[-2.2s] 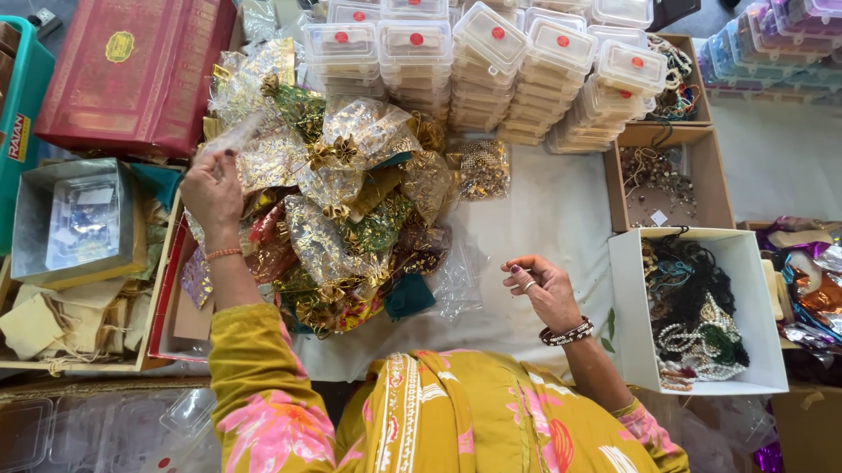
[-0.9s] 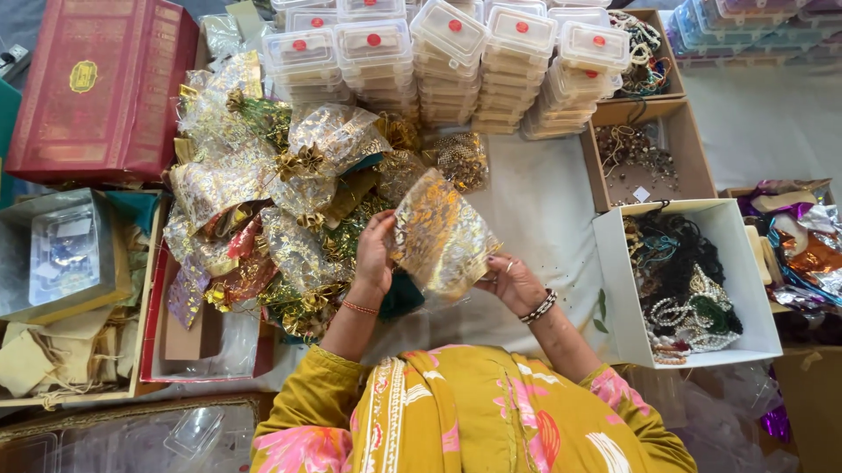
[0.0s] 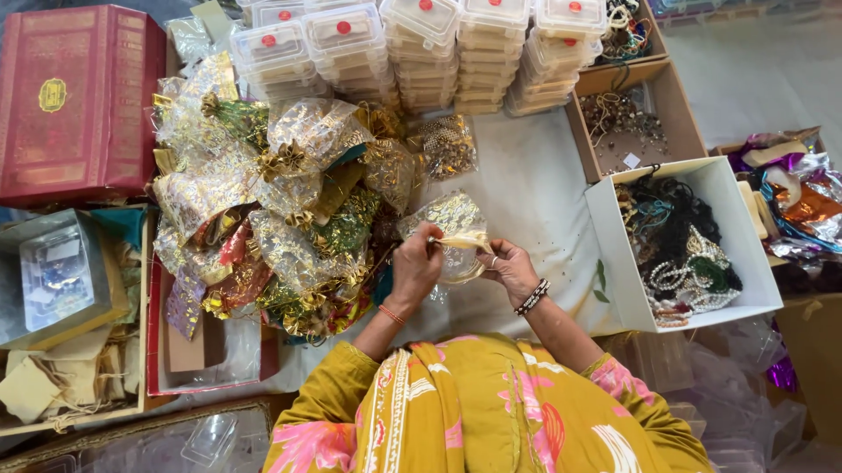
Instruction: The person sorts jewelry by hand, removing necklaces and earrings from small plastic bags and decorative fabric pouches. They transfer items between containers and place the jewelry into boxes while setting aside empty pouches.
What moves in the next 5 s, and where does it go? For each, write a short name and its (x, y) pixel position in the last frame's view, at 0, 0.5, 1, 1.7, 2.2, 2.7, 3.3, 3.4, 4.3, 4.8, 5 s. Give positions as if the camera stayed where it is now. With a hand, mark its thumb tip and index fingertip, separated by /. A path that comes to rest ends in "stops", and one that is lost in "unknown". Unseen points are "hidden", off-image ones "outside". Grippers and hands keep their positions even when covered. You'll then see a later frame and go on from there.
sheer white and gold drawstring pouch: (445, 233) (446, 228) (431, 240) (451, 235) (446, 233) (458, 246) stops
small plastic bag of silver jewelry: (446, 148) (446, 148) (452, 147) (484, 199) (530, 187) (538, 216) (508, 220) (507, 217) (507, 243) (498, 235) (498, 235)
left hand: (439, 244)/(441, 233) (447, 256)/(450, 239) (439, 275)/(444, 256) (472, 259)/(472, 237) (467, 244)/(456, 233) (474, 196)/(490, 195) (484, 221)/(487, 214) (481, 217)/(485, 212) (483, 233)/(484, 226) (463, 231)/(464, 230) (464, 230)/(469, 228)
right hand: (481, 253)/(481, 247) (496, 210)/(484, 203) (460, 176)/(450, 145) (493, 206)/(492, 188) (551, 193)/(526, 187) (561, 212)/(525, 213) (533, 224)/(514, 206) (537, 220)/(518, 204) (533, 222)/(531, 219) (550, 241)/(526, 220) (526, 245)/(515, 212)

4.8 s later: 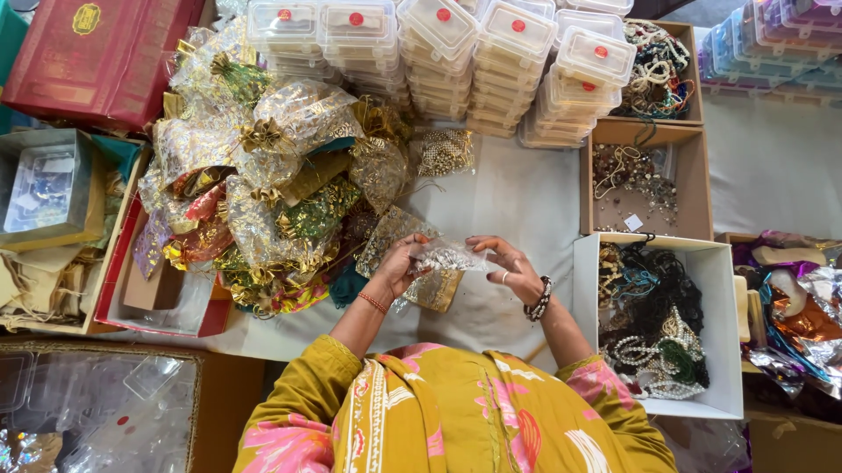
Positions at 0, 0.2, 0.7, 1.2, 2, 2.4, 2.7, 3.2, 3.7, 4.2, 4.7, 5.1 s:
sheer white and gold drawstring pouch: (405, 258) (405, 258) (405, 258) (410, 253) (411, 243) (416, 238) (426, 225) (440, 222) (444, 232) (445, 242) stops
small plastic bag of silver jewelry: (453, 259) (453, 259) (464, 251) (498, 243) (496, 251) (474, 254) (481, 259) (490, 259) hidden hidden hidden hidden
left hand: (425, 246)/(426, 245) (426, 245)/(431, 244) (442, 249)/(446, 232) (456, 270)/(444, 259) (433, 258)/(443, 256) (447, 253)/(449, 232) (442, 256)/(455, 222) (460, 269)/(481, 236) (459, 282)/(487, 248) (458, 295)/(472, 274) (444, 306)/(430, 304) (440, 287)/(435, 287)
right hand: (494, 279)/(476, 252) (472, 276)/(469, 242) (491, 254)/(484, 244) (512, 248)/(511, 229) (514, 258)/(513, 241) (487, 262)/(487, 246) (484, 262)/(486, 246) (489, 251)/(488, 234) (478, 237)/(463, 231) (515, 263)/(510, 257) (497, 271)/(497, 256) (505, 261)/(503, 261)

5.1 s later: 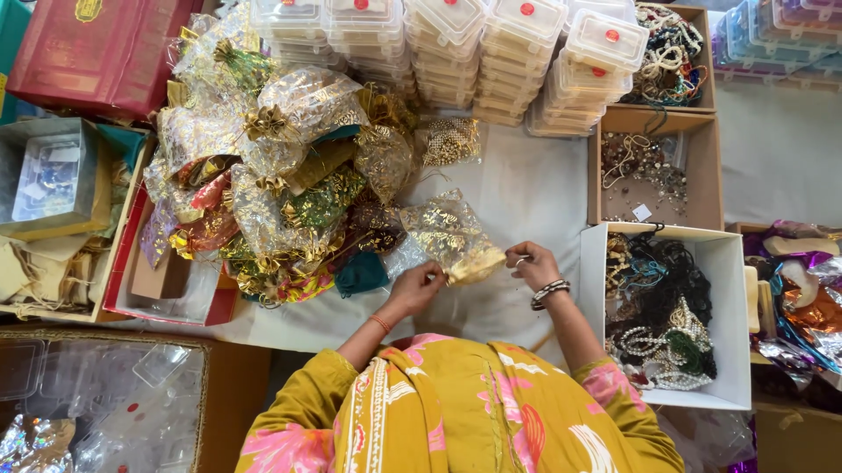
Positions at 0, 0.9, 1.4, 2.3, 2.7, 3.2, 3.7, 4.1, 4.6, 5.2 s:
sheer white and gold drawstring pouch: (451, 238) (468, 235) (461, 241) (451, 235) (436, 223) (321, 100) (298, 100) (298, 100) (329, 104) (318, 103)
left hand: (445, 279)/(440, 279) (417, 231)/(415, 240) (386, 221)/(386, 231) (467, 259)/(467, 193) (433, 210)/(436, 200) (319, 113)/(307, 86) (234, 139)/(218, 94) (226, 154)/(216, 124) (346, 115)/(344, 93) (286, 106)/(275, 81)
right hand: (510, 254)/(508, 254) (536, 226)/(533, 229) (558, 221)/(555, 226) (498, 268)/(498, 271) (514, 259)/(510, 251) (506, 253)/(500, 251) (504, 251)/(498, 251) (498, 252)/(492, 252) (493, 254)/(488, 254) (485, 255)/(481, 255)

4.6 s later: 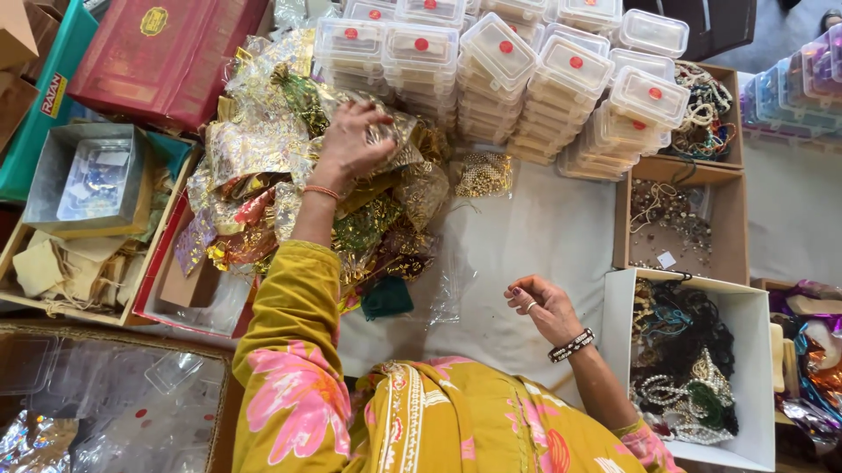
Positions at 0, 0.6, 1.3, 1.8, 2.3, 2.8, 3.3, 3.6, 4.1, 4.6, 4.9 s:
sheer white and gold drawstring pouch: (372, 134) (365, 134) (353, 137) stops
sheer white and gold drawstring pouch: (250, 147) (250, 147) (252, 145) (213, 147) (217, 111) (262, 116) (425, 172) (496, 254) (487, 250) (463, 264) (457, 271)
red and gold drawstring pouch: hidden hidden hidden (233, 129) (250, 142) (270, 158) stops
left hand: (389, 146)/(387, 125) (336, 135)/(325, 110) (246, 168)/(259, 149) (216, 132)/(217, 141) (229, 130)/(232, 145) (249, 124)/(257, 126) (432, 216)/(444, 205) (468, 253)/(483, 245) (438, 258)/(428, 235) (494, 289)/(486, 266) (488, 285)/(481, 274)
right hand: (519, 292)/(513, 291) (511, 292)/(505, 291) (509, 299)/(504, 297) (509, 297)/(504, 295) (504, 298)/(499, 296) (505, 300)/(501, 300) (496, 294)/(488, 281) (513, 290)/(492, 274) (509, 273)/(504, 277) (490, 291)/(495, 291) (477, 299)/(482, 296)

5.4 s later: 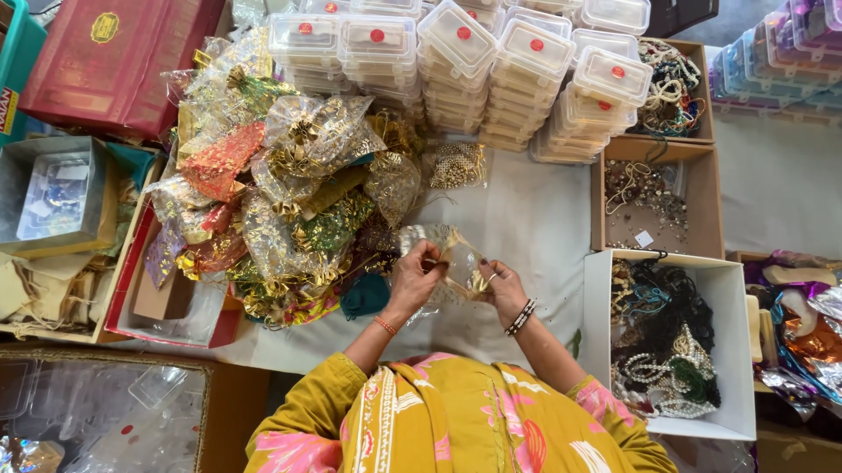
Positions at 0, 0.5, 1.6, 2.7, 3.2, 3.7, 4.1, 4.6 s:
sheer white and gold drawstring pouch: (443, 259) (421, 267) (421, 273) (414, 250) (440, 249) (456, 248) stops
small plastic bag of gold beaded jewelry: (458, 166) (446, 167) (503, 265) (473, 301) (480, 307) hidden hidden hidden
left hand: (447, 264)/(441, 259) (443, 274)/(449, 263) (448, 285)/(458, 270) (454, 292)/(461, 261) (474, 314)/(498, 280) (471, 312)/(502, 278) (465, 307)/(479, 275) (468, 313)/(463, 314)
right hand: (483, 263)/(481, 272) (464, 175)/(455, 157) (501, 277)/(518, 256) (483, 309)/(474, 279) (489, 303)/(480, 276) (486, 299)/(478, 274) (486, 292)/(489, 279) (508, 265)/(512, 250)

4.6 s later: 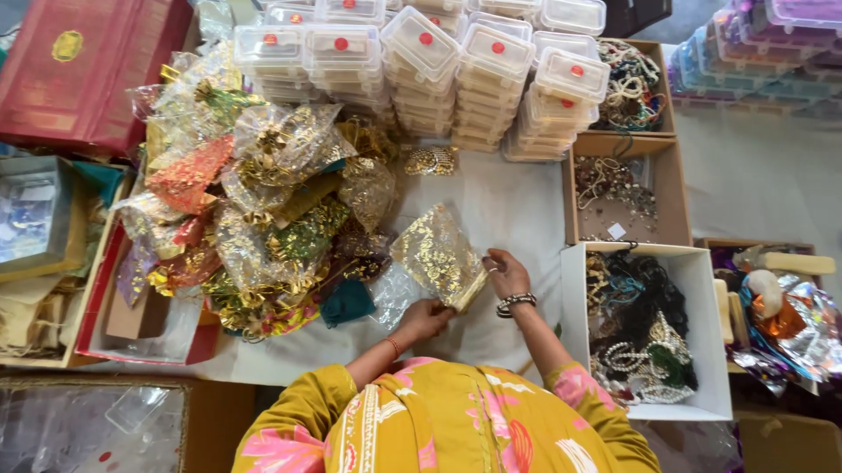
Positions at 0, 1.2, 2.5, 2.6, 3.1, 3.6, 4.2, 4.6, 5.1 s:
sheer white and gold drawstring pouch: (441, 256) (474, 248) (350, 141) (318, 124) (279, 127) stops
red and gold drawstring pouch: (191, 175) (191, 175) (191, 175) (191, 175) (191, 175) (171, 158) (373, 210) (450, 238) (435, 266)
left hand: (454, 314)/(449, 315) (377, 244)/(388, 246) (332, 170)/(332, 143) (301, 141)/(300, 121) (220, 167)/(204, 133) (166, 190)/(169, 195) (388, 233)/(395, 222) (425, 269)/(433, 263) (464, 297)/(457, 281)
right hand: (490, 263)/(494, 249) (575, 241)/(569, 239) (502, 279)/(495, 271) (498, 279)/(490, 272) (490, 280)/(484, 274) (486, 282)/(477, 278) (458, 285)/(447, 280) (488, 272)/(485, 264) (463, 279)/(460, 273)

